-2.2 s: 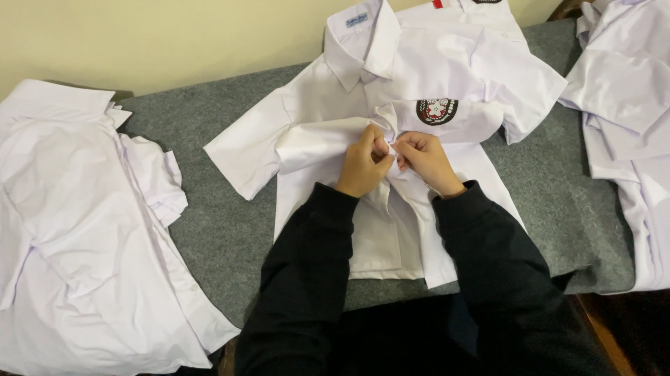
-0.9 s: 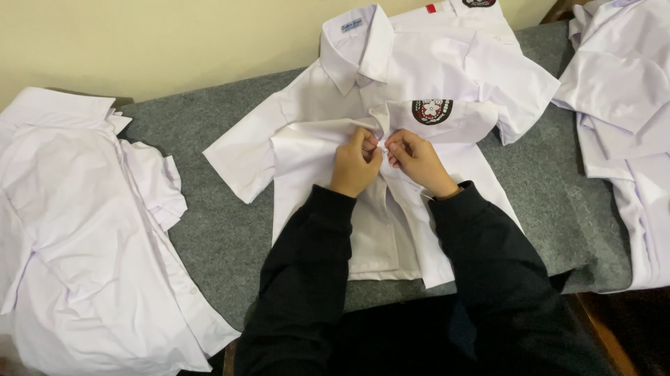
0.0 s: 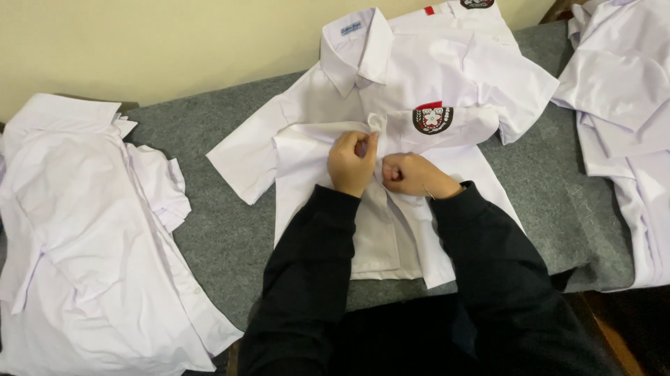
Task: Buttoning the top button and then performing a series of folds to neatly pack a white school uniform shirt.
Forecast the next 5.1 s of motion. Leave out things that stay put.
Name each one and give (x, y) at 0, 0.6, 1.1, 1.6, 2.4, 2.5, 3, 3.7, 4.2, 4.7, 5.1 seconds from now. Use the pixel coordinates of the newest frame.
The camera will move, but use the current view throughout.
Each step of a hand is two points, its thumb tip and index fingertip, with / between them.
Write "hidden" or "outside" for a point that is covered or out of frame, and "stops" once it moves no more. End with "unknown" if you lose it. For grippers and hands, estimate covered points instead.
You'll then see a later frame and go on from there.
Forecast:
white short-sleeved uniform shirt with badge: (375, 124) (374, 128) (374, 139) stops
left hand: (376, 135)/(367, 144) (369, 138)/(368, 131) (388, 253)/(379, 245) (387, 267)/(380, 260) (392, 204)/(385, 199) (392, 202)/(387, 196) (384, 198)/(383, 191) stops
right hand: (386, 186)/(391, 177) (393, 185)/(399, 180) (398, 202)/(405, 197) (403, 194)/(408, 190) (405, 194)/(406, 180) (397, 182)/(400, 169) (397, 193)/(403, 175) (394, 196)/(403, 166) stops

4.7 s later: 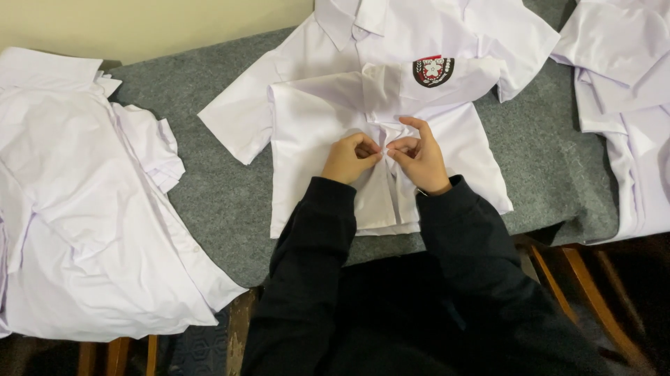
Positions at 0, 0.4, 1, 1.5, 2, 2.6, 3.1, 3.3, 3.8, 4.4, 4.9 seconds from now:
left hand: (379, 157)/(377, 150) (380, 157)/(377, 151) (379, 158)/(378, 152) (378, 157)/(377, 150) (381, 158)/(381, 151) (380, 152)/(376, 150) (376, 153)/(374, 149) (376, 151)/(373, 144) (375, 149)/(363, 142) stops
right hand: (388, 154)/(400, 119) (386, 154)/(400, 121) (389, 156)/(399, 120) (389, 156)/(399, 122) (386, 161)/(394, 125) stops

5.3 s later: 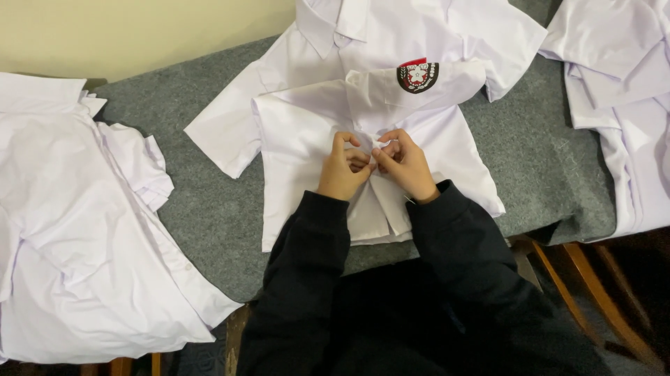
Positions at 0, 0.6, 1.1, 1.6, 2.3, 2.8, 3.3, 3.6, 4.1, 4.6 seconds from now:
left hand: (374, 166)/(356, 146) (375, 168)/(361, 150) (373, 166)/(356, 143) (370, 166)/(363, 152) (375, 165)/(363, 150) (372, 162)/(358, 153) (368, 162)/(355, 149) (374, 166)/(364, 148) (375, 203)/(360, 178) (278, 235)/(264, 242)
right hand: (373, 152)/(380, 143) (373, 147)/(380, 153) (374, 146)/(381, 151) (373, 148)/(380, 153) (374, 146)/(382, 152) (377, 146)/(380, 148) (377, 161)/(379, 143) (378, 160)/(381, 143) (427, 171)/(441, 152) (492, 192)/(500, 200)

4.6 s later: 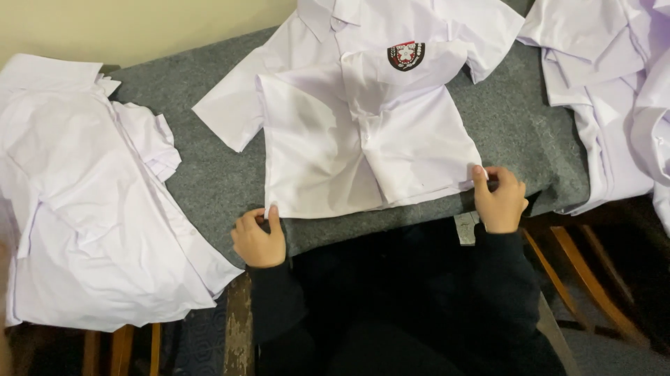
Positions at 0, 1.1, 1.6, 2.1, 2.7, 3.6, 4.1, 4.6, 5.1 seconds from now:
white short-sleeved uniform shirt with badge: (356, 89) (363, 111) (362, 113) (358, 111) (362, 123) (364, 138) (365, 142) (368, 155) (365, 156)
left hand: (275, 209)/(262, 215) (391, 250)/(390, 239) (389, 237)/(396, 225) (385, 240)/(389, 225) (407, 254)/(406, 264) (293, 274)/(288, 274) (297, 252)/(289, 259) (273, 278)/(275, 287) (277, 178)/(275, 171)
right hand: (475, 166)/(483, 175) (433, 212)/(441, 205) (454, 209)/(460, 211) (568, 208)/(596, 207) (418, 251)/(409, 242) (507, 230)/(515, 218) (481, 213)/(503, 202) (522, 244)/(516, 249) (480, 129)/(460, 146)

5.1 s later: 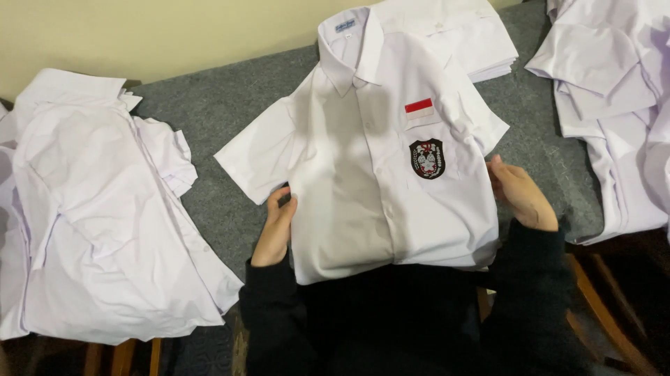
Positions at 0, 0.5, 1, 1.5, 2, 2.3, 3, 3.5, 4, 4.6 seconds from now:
white short-sleeved uniform shirt with badge: (379, 178) (379, 188) (399, 245) (391, 246) stops
stack of folded white shirts: (450, 37) (450, 37) (450, 37) (450, 37) (450, 37) (422, 32) (411, 28) (418, 23) (419, 19) (418, 14)
left hand: (292, 197)/(290, 189) (268, 191)/(224, 175) (281, 269)/(269, 254) (284, 228)/(283, 216) (357, 110)/(349, 108) (366, 92)/(365, 92) (338, 55)/(329, 55) (352, 76)/(343, 89) (362, 63)/(365, 75) (375, 49)/(375, 56)
right hand: (493, 156)/(472, 171) (496, 132)/(540, 98) (508, 208)/(519, 190) (523, 178)/(542, 175) (482, 78)/(495, 66) (502, 56)/(511, 38) (480, 71)/(493, 55) (371, 49)/(376, 18) (372, 38)/(376, 19) (384, 19)/(384, 4)

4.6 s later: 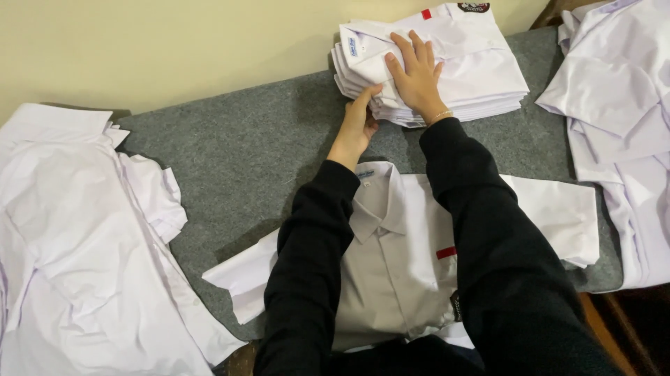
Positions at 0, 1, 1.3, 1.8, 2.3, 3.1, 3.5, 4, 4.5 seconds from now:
white short-sleeved uniform shirt with badge: (394, 292) (394, 292) (397, 299) (392, 278) (391, 282) (387, 274) (387, 274) (387, 274) (390, 281)
stack of folded white shirts: (431, 63) (428, 96) stops
left hand: (381, 86)/(380, 92) (304, 181)/(295, 171) (277, 241)/(269, 236) (233, 207)/(219, 192) (398, 259)/(394, 236) (424, 305)/(427, 263) (422, 308)/(426, 266) (406, 323)/(418, 280) (256, 201)/(251, 190)
right hand: (390, 55)/(390, 37) (420, 139)/(426, 102) (468, 191)/(474, 164) (492, 163)/(506, 143) (411, 227)/(413, 212) (559, 96)/(545, 107) (566, 86)/(574, 95) (538, 132)/(534, 141) (487, 171)/(502, 135)

